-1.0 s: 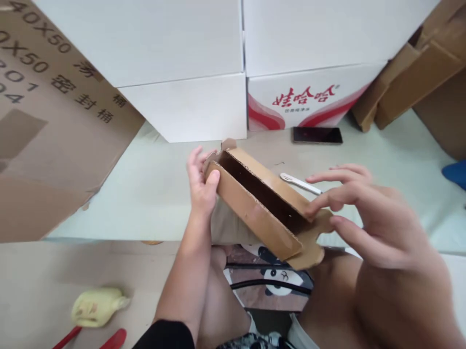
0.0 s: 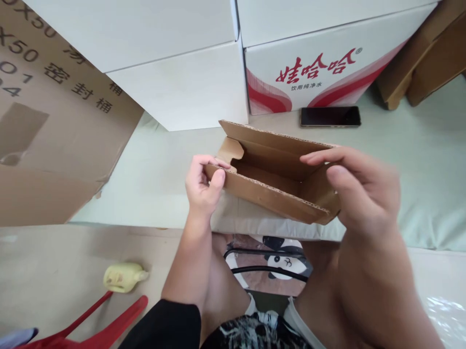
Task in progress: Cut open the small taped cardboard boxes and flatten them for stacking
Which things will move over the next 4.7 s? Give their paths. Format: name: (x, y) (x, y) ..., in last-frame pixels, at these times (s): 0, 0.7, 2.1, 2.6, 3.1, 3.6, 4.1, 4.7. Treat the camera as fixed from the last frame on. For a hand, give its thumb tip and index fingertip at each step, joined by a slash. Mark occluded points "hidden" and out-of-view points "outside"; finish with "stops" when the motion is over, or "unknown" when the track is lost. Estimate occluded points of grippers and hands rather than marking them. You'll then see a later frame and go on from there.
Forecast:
small brown cardboard box: (275, 174) (266, 175) (278, 197) (255, 181) (258, 179) (267, 176) (268, 177) (268, 181)
white utility knife: hidden hidden hidden hidden hidden hidden (384, 144) (342, 170)
left hand: (223, 170)/(217, 168) (212, 174)/(210, 182) (227, 181)/(234, 160) (205, 156)/(214, 166) (202, 156)/(206, 165) (248, 186)/(250, 175) (253, 193)/(261, 183) (257, 198)/(262, 189)
right hand: (325, 166)/(306, 167) (291, 172)/(290, 172) (321, 157)/(293, 169) (293, 198)/(309, 136) (296, 166)/(299, 138) (316, 165)/(318, 156) (361, 151)/(369, 151) (295, 172)/(300, 173)

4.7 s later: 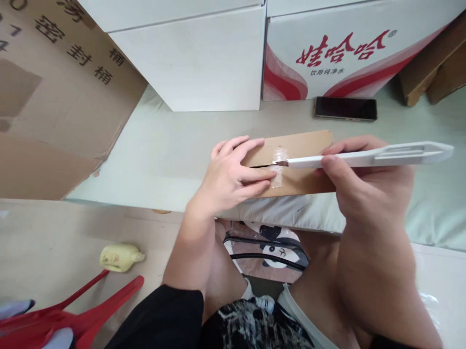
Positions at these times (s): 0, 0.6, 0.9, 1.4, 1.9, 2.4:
white utility knife: (364, 157) (378, 165) (360, 163) (343, 177) (339, 177) hidden
left hand: (268, 183)/(273, 175) (268, 180)/(274, 172) (267, 180)/(273, 172) (268, 181)/(272, 172) (267, 181)/(271, 172) (256, 170)/(266, 156)
right hand: (317, 155)/(321, 157) (352, 148)/(356, 153) (329, 166)/(341, 158) (316, 174)/(325, 174) (310, 175)/(322, 177) unknown

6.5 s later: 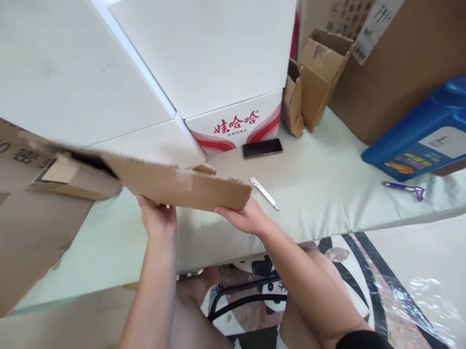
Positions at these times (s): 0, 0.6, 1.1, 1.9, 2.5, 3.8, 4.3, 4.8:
small brown cardboard box: (164, 180) outside (364, 60) (316, 99) (268, 137) stops
small brown cardboard box: (79, 177) (79, 177) (79, 177) (79, 177) (79, 177) (102, 225) (192, 219) (224, 201)
right hand: (215, 210)/(210, 197) (388, 118)/(390, 112) (344, 103)/(340, 98) unknown

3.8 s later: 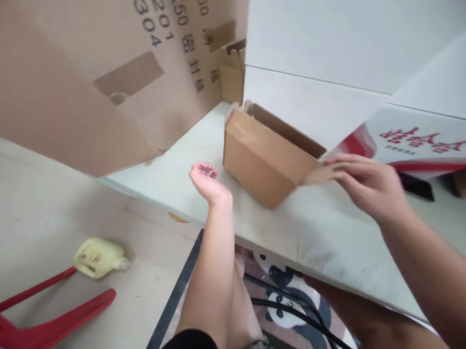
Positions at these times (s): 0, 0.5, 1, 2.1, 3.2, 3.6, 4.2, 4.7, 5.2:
small brown cardboard box: (269, 157) (330, 217) (360, 217) (378, 230) (355, 202) (346, 205) (351, 220) (335, 199) (337, 206)
left hand: (196, 168)/(204, 169) (349, 159)/(341, 165) (391, 154)/(363, 168) (413, 212)/(397, 193) (389, 207)/(367, 174) (383, 205)/(362, 162) (385, 207)/(363, 182) (340, 167)/(331, 179) (340, 184)/(323, 191)
right hand: (332, 172)/(326, 181) outside outside outside outside/(458, 219) (459, 228)/outside outside/(458, 225) outside outside/(449, 200)

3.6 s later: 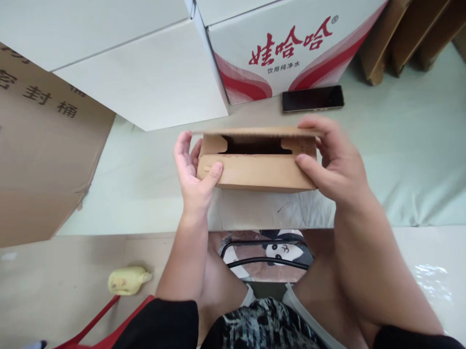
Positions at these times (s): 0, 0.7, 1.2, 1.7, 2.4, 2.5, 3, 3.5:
small brown cardboard box: (257, 162) (256, 179) (241, 164) (254, 166) (258, 168) (259, 169) (261, 170) (255, 173)
left hand: (223, 169)/(192, 133) (198, 180)/(209, 151) (181, 148)/(201, 156) (205, 158)/(211, 167) (244, 189)/(253, 172) (245, 190)/(256, 178) (250, 198)/(259, 183) (252, 198)/(260, 185)
right hand: (296, 157)/(298, 121) (294, 177)/(292, 155) (306, 196)/(283, 120) (308, 149)/(292, 127) (296, 161)/(303, 154) (296, 165)/(301, 162) (417, 111)/(422, 85) unknown

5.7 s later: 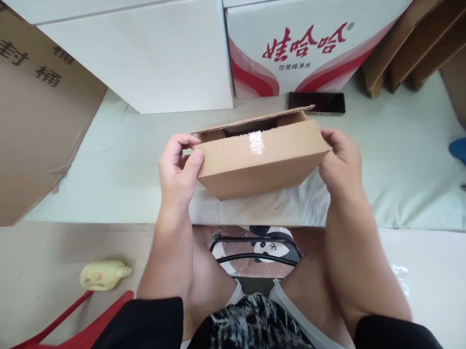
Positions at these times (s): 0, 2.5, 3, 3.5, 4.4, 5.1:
small brown cardboard box: (258, 155) (231, 124) (166, 151) (200, 118) outside outside
left hand: (204, 153)/(202, 147) (202, 139)/(218, 138) unknown
right hand: (320, 140)/(308, 134) (362, 111)/(309, 125) (271, 199)/(246, 166) (264, 179)/(257, 172) outside (438, 59)/(450, 49)

